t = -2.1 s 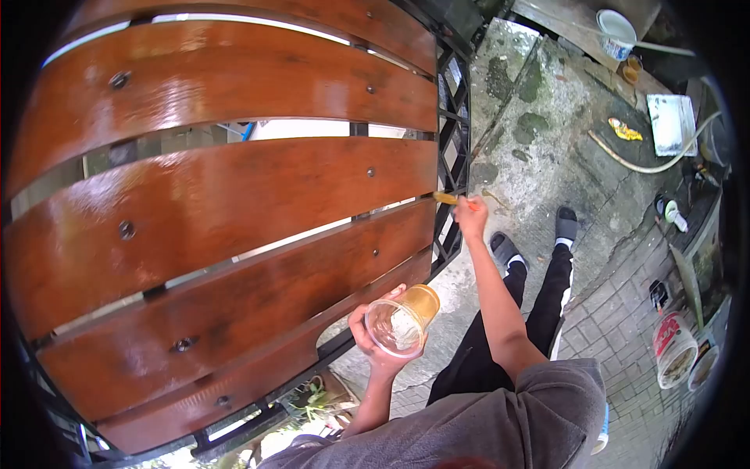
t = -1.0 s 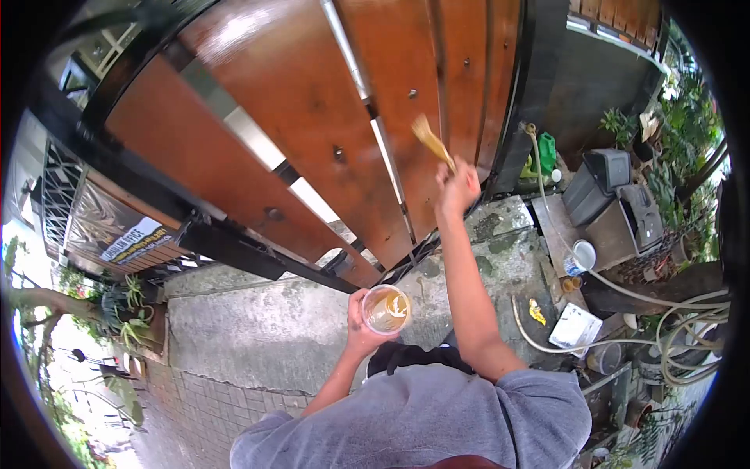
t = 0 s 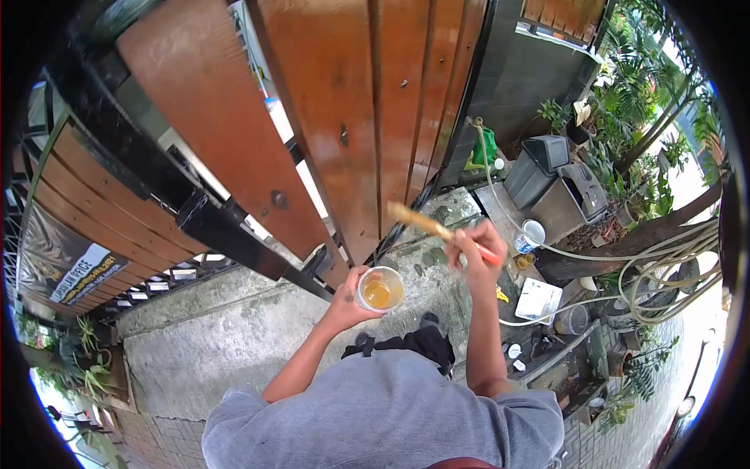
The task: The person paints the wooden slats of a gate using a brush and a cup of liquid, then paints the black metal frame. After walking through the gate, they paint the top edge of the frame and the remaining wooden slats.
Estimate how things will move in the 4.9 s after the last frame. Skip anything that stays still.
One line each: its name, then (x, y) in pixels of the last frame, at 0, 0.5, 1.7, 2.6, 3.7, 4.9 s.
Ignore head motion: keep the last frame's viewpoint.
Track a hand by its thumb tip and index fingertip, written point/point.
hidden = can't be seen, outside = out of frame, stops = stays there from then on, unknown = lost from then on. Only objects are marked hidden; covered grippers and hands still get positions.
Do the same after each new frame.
paintbrush with orange-tipped handle: (444, 233) (414, 134) outside (409, 42) (503, 279) (495, 329)
clear plastic cup of varnish: (380, 290) (414, 258) (412, 279) (365, 301) (464, 332) (475, 330)
left hand: (388, 312)/(371, 270) (430, 275)/(397, 247) (435, 289)/(395, 272) (377, 322)/(352, 284) (473, 345)/(452, 323) (483, 338)/(465, 320)
right hand: (458, 232)/(466, 241) (428, 137)/(435, 145) outside (417, 37)/(431, 55) (506, 275)/(509, 279) (494, 330)/(499, 323)

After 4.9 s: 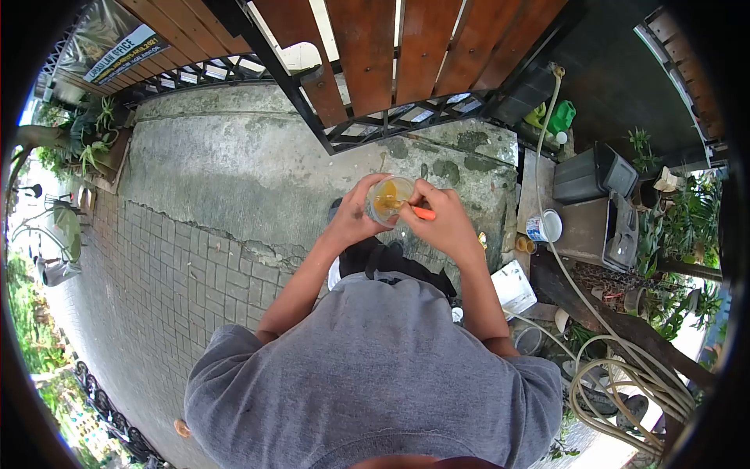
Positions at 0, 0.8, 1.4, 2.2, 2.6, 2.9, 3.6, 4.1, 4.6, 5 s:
paintbrush with orange-tipped handle: (409, 208) (411, 190) (388, 188) hidden hidden hidden hidden outside outside outside
clear plastic cup of varnish: (393, 200) (377, 180) (352, 179) (232, 58) (224, 98) (236, 96) (255, 100) (290, 91) (319, 64) (308, 35)
left hand: (397, 220)/(388, 177) (383, 202)/(366, 162) (362, 201)/(338, 163) (246, 66)/(217, 45) (235, 105)/(213, 88) (249, 105)/(223, 89) (267, 108)/(244, 91) (295, 124)/(298, 65) (319, 112)/(335, 37) (318, 81)/(319, 4)
right hand: (407, 207)/(419, 204) (431, 196)/(428, 203) (410, 197)/(404, 206) unknown

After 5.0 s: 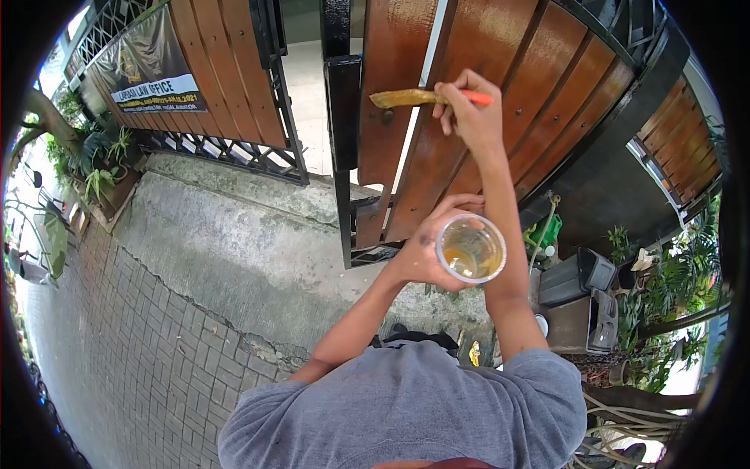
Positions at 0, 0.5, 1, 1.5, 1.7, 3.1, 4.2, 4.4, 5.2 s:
paintbrush with orange-tipped handle: (431, 97) (416, 65) (432, 27) (428, 37) outside outside (491, 39) (480, 86) (462, 32)
clear plastic cup of varnish: (470, 249) (484, 224) (401, 253) (363, 283) (366, 285) (382, 281) (391, 285) (394, 288) (359, 266)
left hand: (473, 287)/(482, 227) (481, 268)/(493, 209) (408, 284)/(409, 239) (369, 306)/(367, 270) (372, 310)/(371, 273) (388, 303)/(384, 270) (405, 307)/(392, 270) (408, 309)/(394, 272) (366, 291)/(363, 247)
right hand: (439, 87)/(449, 99) (413, 51)/(430, 60) (439, 34)/(446, 36) (433, 33)/(449, 44) outside outside (492, 50)/(508, 55) (478, 88)/(495, 88) (459, 48)/(468, 46)

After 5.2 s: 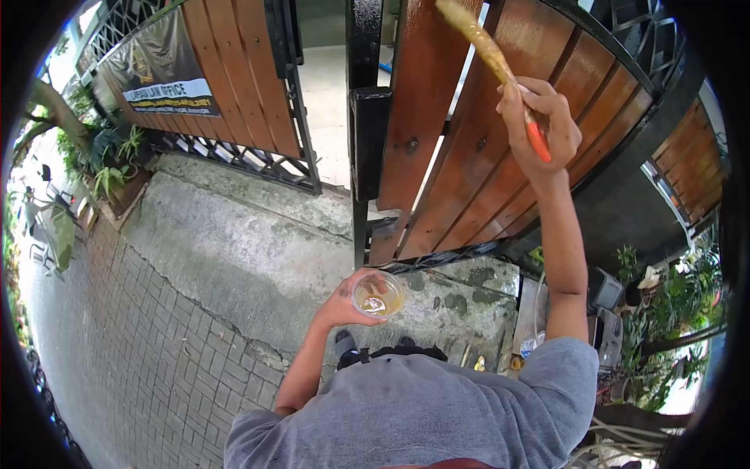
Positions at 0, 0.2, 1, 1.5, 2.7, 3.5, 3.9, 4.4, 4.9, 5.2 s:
paintbrush with orange-tipped handle: (504, 74) (437, 178) (418, 203) (404, 230) (397, 233) (427, 231) (414, 242) (424, 212) (496, 128) (430, 242)
clear plastic cup of varnish: (377, 297) (374, 299) (383, 299) (384, 298) (378, 313) (381, 321) (391, 321) (393, 318) stops
left hand: (383, 322)/(382, 278) (380, 325)/(381, 282) (388, 323)/(390, 285) (391, 321)/(391, 286) (379, 338)/(388, 301) (386, 344)/(389, 309) (395, 344)/(397, 307) (399, 342)/(401, 304) stops
right hand: (499, 92)/(510, 91) (445, 193)/(451, 195) (420, 205)/(431, 212) (408, 237)/(417, 242) (397, 247)/(403, 251) (427, 234)/(436, 243) (415, 249)/(422, 251) (423, 225)/(429, 230) (493, 135)/(501, 147) (437, 240)/(440, 248)

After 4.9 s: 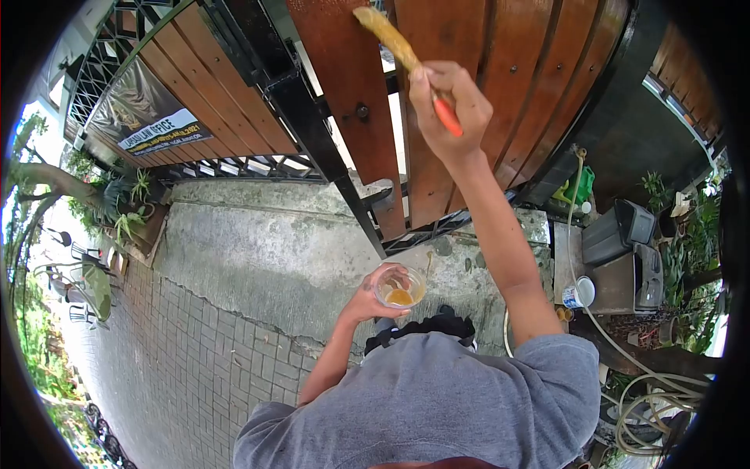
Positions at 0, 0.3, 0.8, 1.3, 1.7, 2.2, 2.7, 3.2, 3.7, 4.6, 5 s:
paintbrush with orange-tipped handle: (411, 63) (415, 205) (388, 136) (393, 4) (383, 121) outside outside outside outside (415, 185) (415, 222)
clear plastic cup of varnish: (400, 288) (397, 290) (405, 280) (383, 285) (377, 290) (366, 283) (368, 282) (371, 278) (380, 288) (353, 298) (348, 288)
left hand: (406, 315)/(405, 273) (405, 313)/(402, 274) (413, 305)/(411, 265) (391, 308)/(391, 270) (381, 312)/(385, 276) (370, 304)/(374, 269) (370, 304)/(376, 270) (375, 301)/(380, 263) (383, 310)/(388, 273) (357, 319)/(360, 284) (351, 310)/(354, 275)
right hand: (412, 72)/(425, 82) (422, 201)/(428, 210) (402, 150)/(406, 152) outside/(414, 10) (390, 123)/(404, 134) outside outside outside outside (433, 196)/(430, 202) (423, 223)/(420, 228)

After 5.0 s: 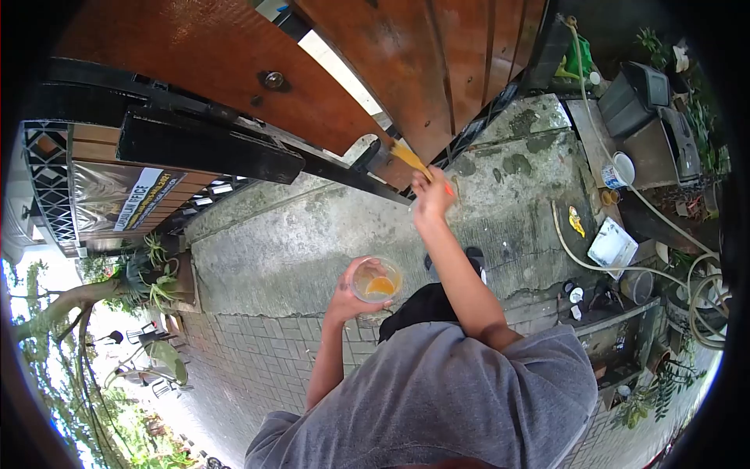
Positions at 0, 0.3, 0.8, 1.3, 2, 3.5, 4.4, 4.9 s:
paintbrush with orange-tipped handle: (422, 169) (406, 152) (409, 159) (400, 189) (359, 266) (401, 276) (478, 273) (518, 264)
clear plastic cup of varnish: (376, 281) (387, 281) (385, 282) (343, 258) (338, 248) (363, 249) (440, 251) (471, 247)
left hand: (389, 305)/(377, 263) (399, 303)/(385, 261) (399, 305)/(382, 259) (349, 281)/(345, 238) (343, 270)/(340, 229) (366, 268)/(366, 232) (442, 273)/(445, 235) (476, 270)/(475, 229)
right hand: (432, 165)/(431, 172) (428, 154)/(426, 162) (431, 161)/(426, 166) (419, 193)/(417, 197) (367, 262)/(374, 266) (415, 275)/(418, 287) (501, 277)/(504, 287) (534, 260)/(539, 272)

